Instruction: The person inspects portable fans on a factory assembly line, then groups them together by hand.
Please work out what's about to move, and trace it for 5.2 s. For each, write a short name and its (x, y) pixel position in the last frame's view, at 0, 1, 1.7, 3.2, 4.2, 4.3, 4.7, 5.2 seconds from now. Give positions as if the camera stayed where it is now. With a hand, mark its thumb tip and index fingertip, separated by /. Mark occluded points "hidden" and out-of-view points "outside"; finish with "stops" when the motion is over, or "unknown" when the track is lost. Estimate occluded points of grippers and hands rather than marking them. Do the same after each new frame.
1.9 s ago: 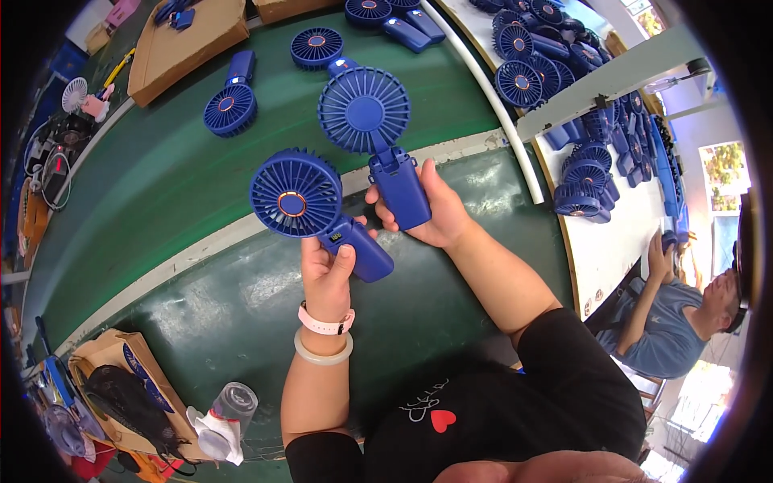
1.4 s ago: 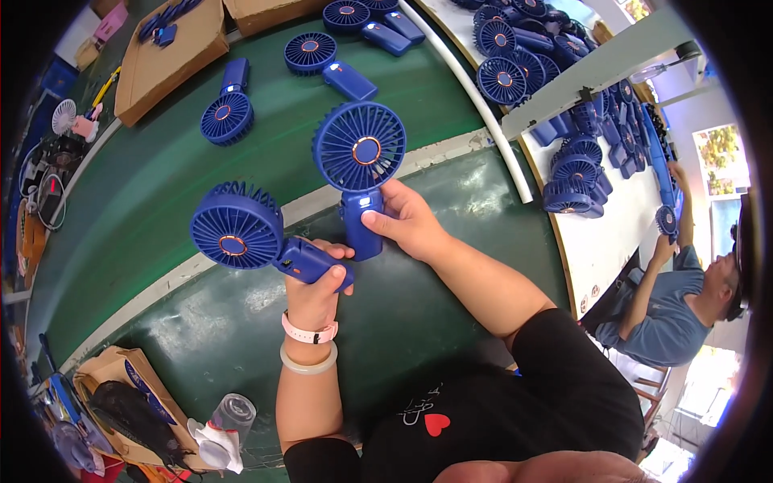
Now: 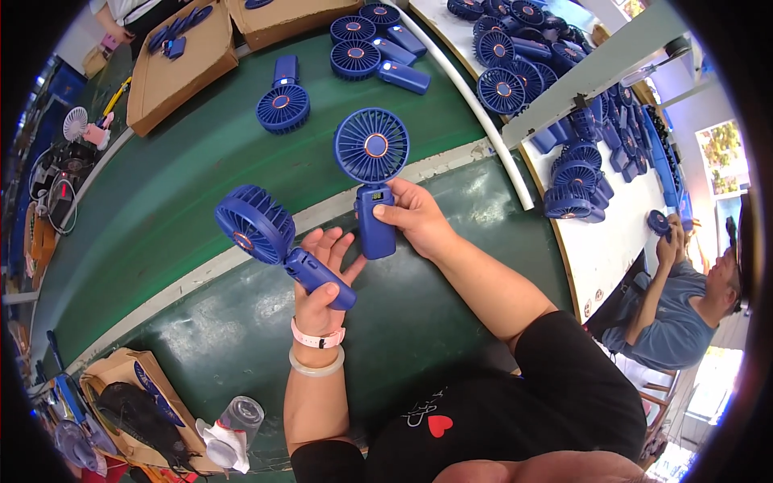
blue handheld fan: (373, 175) (300, 214) (315, 211) (297, 212) (292, 211) (298, 216) stops
blue handheld fan: (284, 98) (310, 83) (280, 182) (349, 159) (346, 163) (352, 169) stops
left hand: (335, 287)/(315, 227) (321, 259)/(323, 227) (341, 285)/(331, 225) (331, 270)/(325, 222) (324, 280)/(313, 230) (327, 283)/(313, 233) (326, 282)/(312, 234) (326, 281)/(318, 230)
right hand: (374, 210)/(366, 191) (334, 132)/(321, 91) (339, 198)/(322, 157) (387, 185)/(368, 168) (377, 199)/(354, 183) (381, 205)/(356, 189) (379, 205)/(349, 183) (376, 205)/(348, 185)

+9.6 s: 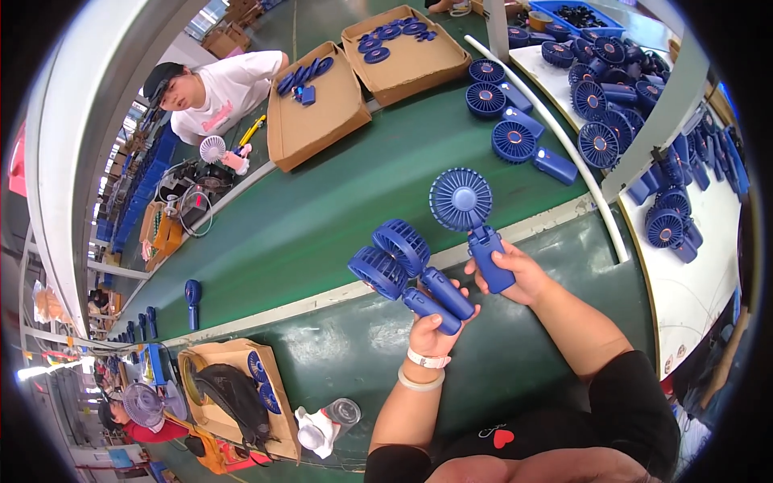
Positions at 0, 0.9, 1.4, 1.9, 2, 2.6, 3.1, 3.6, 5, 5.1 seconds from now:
blue handheld fan: (472, 223) (465, 222) (468, 255) (472, 255) (472, 255) (472, 255) (472, 255) (468, 251) (469, 221) (472, 216)
left hand: (438, 319)/(430, 278) (440, 315)/(433, 275) (439, 306)/(438, 269) (439, 301)/(436, 268) (437, 303)/(436, 269) (437, 301)/(444, 267) (439, 300)/(444, 266) (436, 300)/(441, 266) (437, 311)/(434, 275) (439, 313)/(439, 274)
right hand: (495, 252)/(474, 240) (481, 261)/(471, 232) (506, 300)/(489, 266) outside outside unknown

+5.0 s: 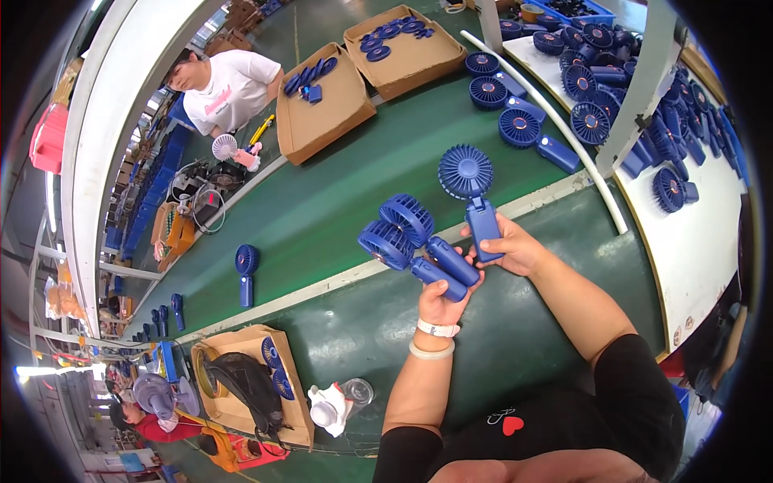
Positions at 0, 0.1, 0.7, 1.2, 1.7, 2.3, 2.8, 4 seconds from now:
blue handheld fan: (424, 235) (428, 232) (433, 240) (438, 234) (444, 235) (446, 235) (441, 233) (439, 232)
right hand: (483, 243)/(473, 215) (485, 248)/(474, 215) (482, 251)/(469, 217) (491, 225)/(469, 215) (494, 211)/(467, 219) (499, 209)/(472, 205) (477, 232)/(469, 214) (477, 233)/(470, 210)

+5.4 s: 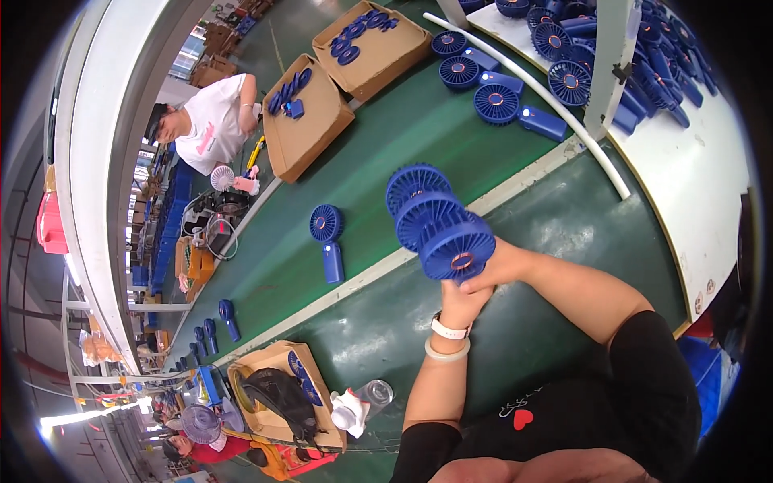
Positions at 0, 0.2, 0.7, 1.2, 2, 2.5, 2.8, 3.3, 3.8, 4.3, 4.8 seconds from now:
blue handheld fan: (435, 225) (462, 188) (485, 157) (539, 209) (700, 138) stops
blue handheld fan: (419, 196) (441, 179) (462, 158) (518, 192) (712, 135) stops
blue handheld fan: (459, 250) (487, 194) (514, 163) (556, 216) (687, 148) stops
blue handheld fan: (516, 111) (516, 111) (516, 111) (516, 111) (516, 111) (508, 112) (488, 113) (439, 239) (429, 234) stops
left hand: (495, 279)/(463, 244) (484, 284)/(432, 238) (456, 275)/(435, 252) (464, 264)/(457, 250) (468, 258)/(463, 243) (462, 261)/(457, 247) (469, 263)/(458, 247) (436, 266)/(470, 250) (434, 269)/(453, 240) (444, 265)/(449, 237) (439, 266)/(448, 236)
right hand: (463, 290)/(445, 230) (483, 229)/(460, 208) (523, 177)/(478, 172) (551, 264)/(539, 220) (654, 187)/(662, 161) (506, 143)/(501, 118) (498, 130)/(502, 105) (466, 250)/(446, 243) (464, 240)/(448, 226) (467, 270)/(446, 240) (466, 260)/(443, 237)

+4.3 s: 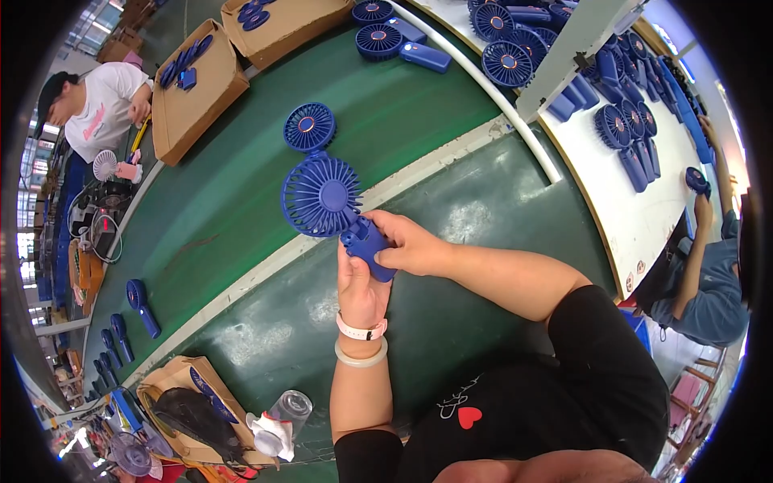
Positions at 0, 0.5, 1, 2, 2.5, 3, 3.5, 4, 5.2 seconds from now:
blue handheld fan: (338, 217) (338, 217) (340, 217) (327, 223) (332, 232) (328, 240) (324, 242) (322, 243) (316, 251)
blue handheld fan: (312, 140) (312, 140) (312, 140) (312, 140) (312, 140) (395, 95) (382, 110) (378, 156) (381, 170)
left hand: (353, 256)/(355, 221) (347, 257)/(354, 220) (347, 258)/(350, 223) (359, 259)/(345, 222) (375, 261)/(359, 218) (372, 246)/(354, 222) (369, 252)/(352, 225) (366, 255)/(348, 226) (383, 271)/(360, 255)
right hand: (378, 259)/(351, 225) (377, 248)/(347, 222) (382, 247)/(347, 224) (388, 243)/(373, 166) (617, 451)/outside (396, 151)/(387, 120) (421, 129)/(400, 122) (413, 177)/(381, 166) (396, 196)/(374, 184)

